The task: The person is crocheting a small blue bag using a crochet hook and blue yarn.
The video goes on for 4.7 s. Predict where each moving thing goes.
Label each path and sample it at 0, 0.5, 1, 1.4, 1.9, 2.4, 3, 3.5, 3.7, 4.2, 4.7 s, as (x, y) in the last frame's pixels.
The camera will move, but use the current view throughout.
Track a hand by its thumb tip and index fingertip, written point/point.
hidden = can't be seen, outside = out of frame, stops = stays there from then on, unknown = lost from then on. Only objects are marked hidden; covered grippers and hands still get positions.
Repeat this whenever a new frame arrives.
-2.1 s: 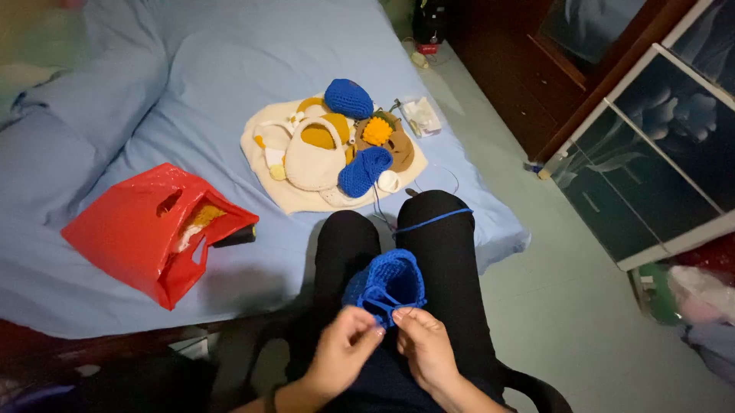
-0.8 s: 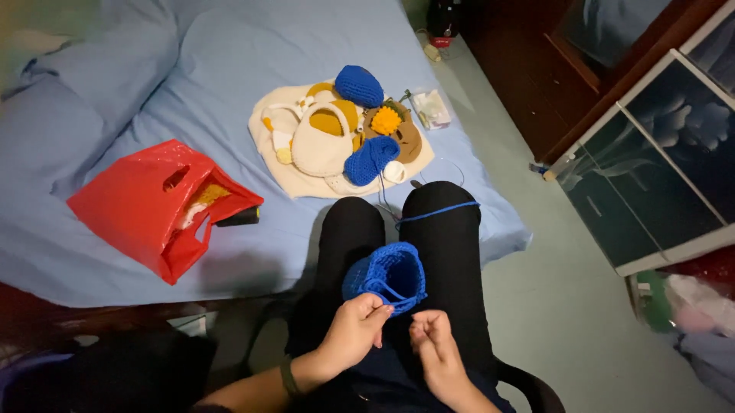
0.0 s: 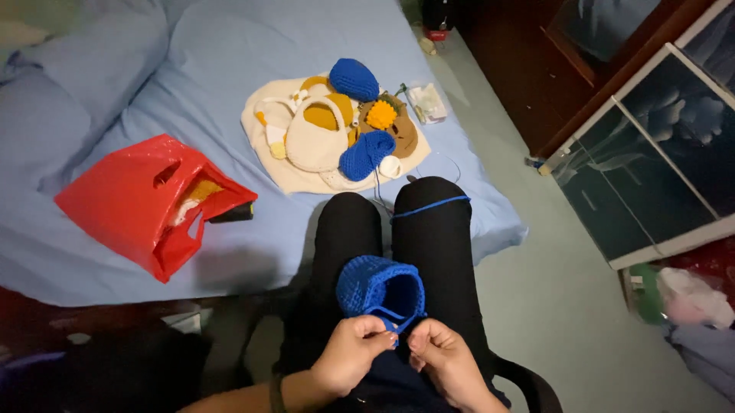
thin metal needle with thread: (408, 334) (404, 335) (412, 313) (403, 334) hidden hidden hidden hidden hidden hidden hidden
left hand: (396, 336)/(387, 346) (395, 345)/(379, 353) (387, 334)/(372, 345) (394, 338)/(386, 344) (404, 348)/(382, 357) (402, 350)/(406, 347) (398, 357)/(382, 360) (395, 352)/(383, 360) (388, 343)/(384, 355) (389, 348)/(386, 354) (384, 344)/(379, 352)
right hand: (410, 338)/(418, 346) (414, 342)/(415, 350) (423, 319)/(427, 334) (407, 339)/(423, 349) (419, 343)/(431, 360) (419, 352)/(432, 362) (409, 359)/(422, 364) (410, 351)/(425, 358) (408, 346)/(426, 356) (406, 351)/(418, 359) (402, 344)/(422, 349)

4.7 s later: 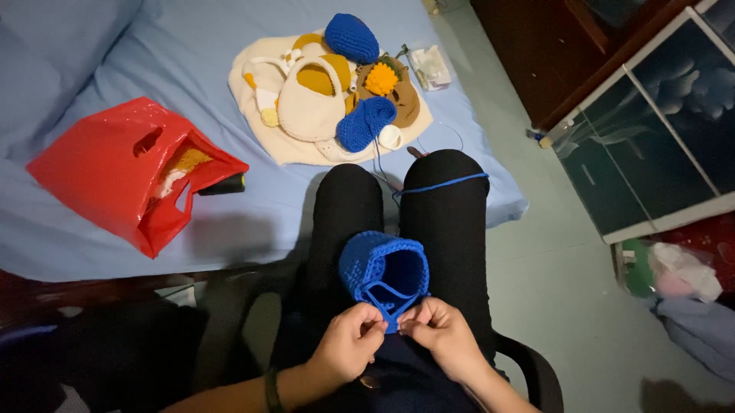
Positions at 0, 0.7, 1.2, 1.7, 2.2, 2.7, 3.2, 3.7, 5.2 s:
left hand: (384, 325)/(379, 332) (384, 325)/(378, 334) (379, 335)/(375, 337) (378, 331)/(374, 335) (388, 326)/(386, 338) (378, 328)/(382, 332) (385, 321)/(382, 331) (382, 326)/(380, 331) (396, 289)/(393, 295)
right hand: (402, 324)/(423, 330) (400, 326)/(419, 327) (404, 336)/(419, 339) (400, 329)/(416, 334) (400, 326)/(413, 327) (392, 322)/(377, 327) (449, 318)/(438, 327) (476, 287)/(471, 285) (427, 282)/(421, 283)

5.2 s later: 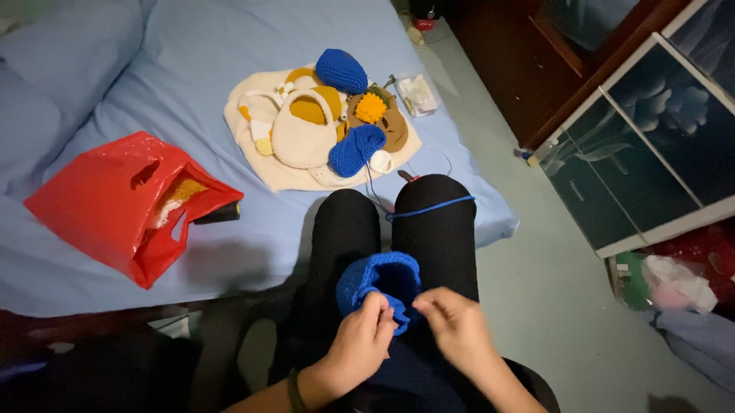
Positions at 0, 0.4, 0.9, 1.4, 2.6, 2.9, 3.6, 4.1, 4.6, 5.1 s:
left hand: (389, 312)/(386, 318) (388, 301)/(388, 302) (394, 310)/(389, 307) (397, 314)/(390, 314) stops
right hand: (420, 304)/(414, 305) (424, 299)/(416, 300) (413, 304)/(418, 311) (442, 305)/(437, 298) (509, 305)/(500, 289) (629, 323)/(611, 318) (427, 318)/(418, 322) (438, 311)/(431, 309) (426, 316)/(423, 317) (415, 322)/(410, 310)

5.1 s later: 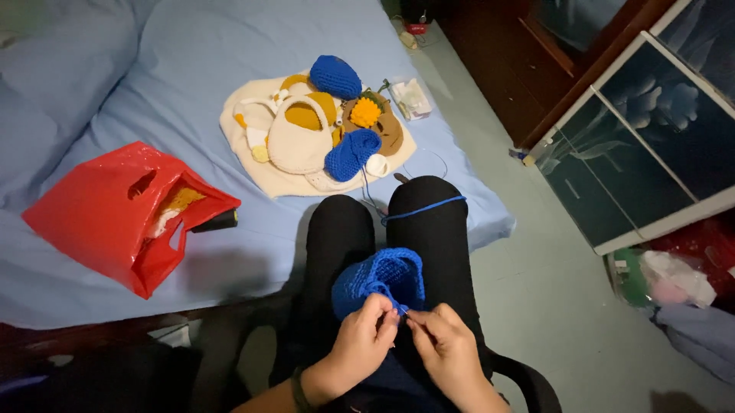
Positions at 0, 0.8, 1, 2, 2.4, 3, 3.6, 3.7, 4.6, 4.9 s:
small blue crocheted bag with handles: (379, 281) (378, 284) (377, 282) (381, 282) (398, 297) stops
thin metal needle with thread: (407, 313) (417, 312) hidden hidden (425, 279) (406, 279) (400, 284) (400, 284) (415, 280) (429, 284)
left hand: (395, 316)/(389, 317) (392, 317)/(390, 317) (391, 315)/(387, 318) (387, 308)/(381, 308) (411, 286)/(416, 287) (395, 289)/(399, 280) (394, 293)/(396, 291) (394, 293)/(395, 292) (379, 309)/(386, 318) (362, 295)/(374, 300)
right hand: (413, 325)/(408, 313) (432, 313)/(428, 320) (515, 353)/(503, 353) (524, 295)/(521, 292) (443, 273)/(444, 271) (417, 277)/(419, 275) (407, 286)/(407, 287) (406, 288)/(406, 288) (423, 278)/(424, 280) (440, 282)/(436, 283)

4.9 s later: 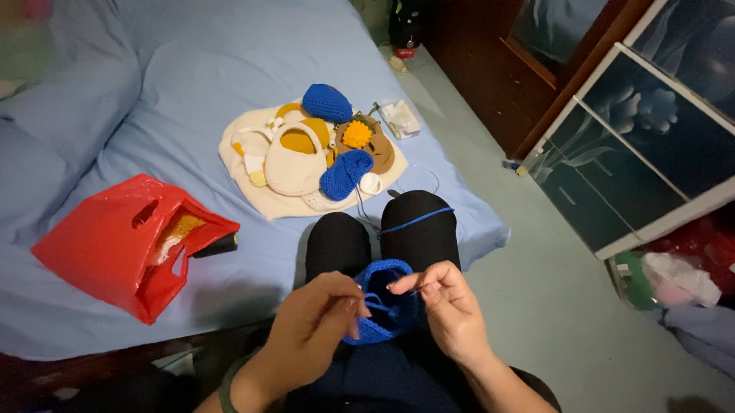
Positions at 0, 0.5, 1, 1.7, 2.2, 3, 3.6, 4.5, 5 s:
small blue crocheted bag with handles: (380, 302) (380, 302) (380, 302) (380, 302) (380, 302) (377, 302) (354, 303) (363, 306) (364, 311)
thin metal needle with thread: (417, 289) (427, 281) (439, 272) (466, 272) (494, 273) hidden hidden hidden hidden
left hand: (349, 299)/(361, 304) (396, 319)/(415, 309) (423, 326)/(449, 316) (407, 307)/(409, 304) (458, 289)/(455, 284) (368, 326)/(387, 306) (381, 316)/(374, 277) (397, 302)/(403, 286) (398, 309)/(401, 309)
right hand: (427, 286)/(423, 287) (415, 287)/(409, 290) (447, 271)/(446, 272) (496, 299)/(483, 305) (523, 269)/(512, 274) (492, 386)/(487, 398) (406, 303)/(395, 292) (402, 297)/(399, 306) (407, 299)/(405, 302)

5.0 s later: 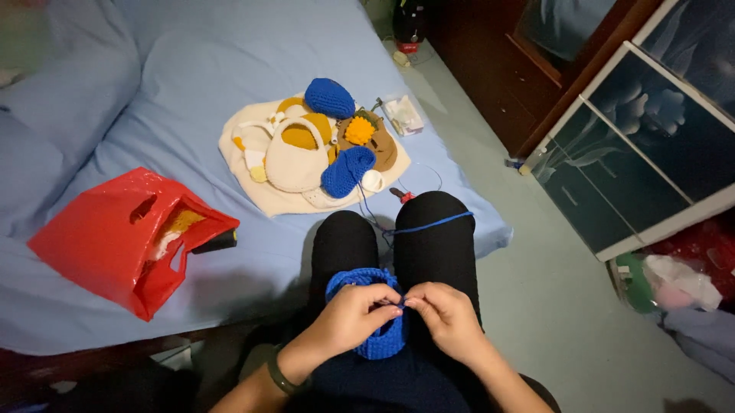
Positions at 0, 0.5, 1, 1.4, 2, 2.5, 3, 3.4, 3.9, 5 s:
left hand: (401, 311)/(403, 310) (395, 306)/(386, 315) (398, 321)/(393, 324) (403, 327)/(409, 298) (395, 317)/(393, 323) (389, 293)/(387, 299) (374, 283)/(377, 286) (386, 288)/(387, 291) (387, 295)/(392, 296) (380, 306)/(390, 303)
right hand: (410, 300)/(408, 303) (404, 311)/(398, 288) (402, 312)/(404, 322) (404, 310)/(408, 319) (402, 317)/(405, 322) (430, 307)/(425, 294) (391, 331)/(392, 325) (394, 335)/(391, 314) (412, 320)/(404, 314) (429, 314)/(426, 306)

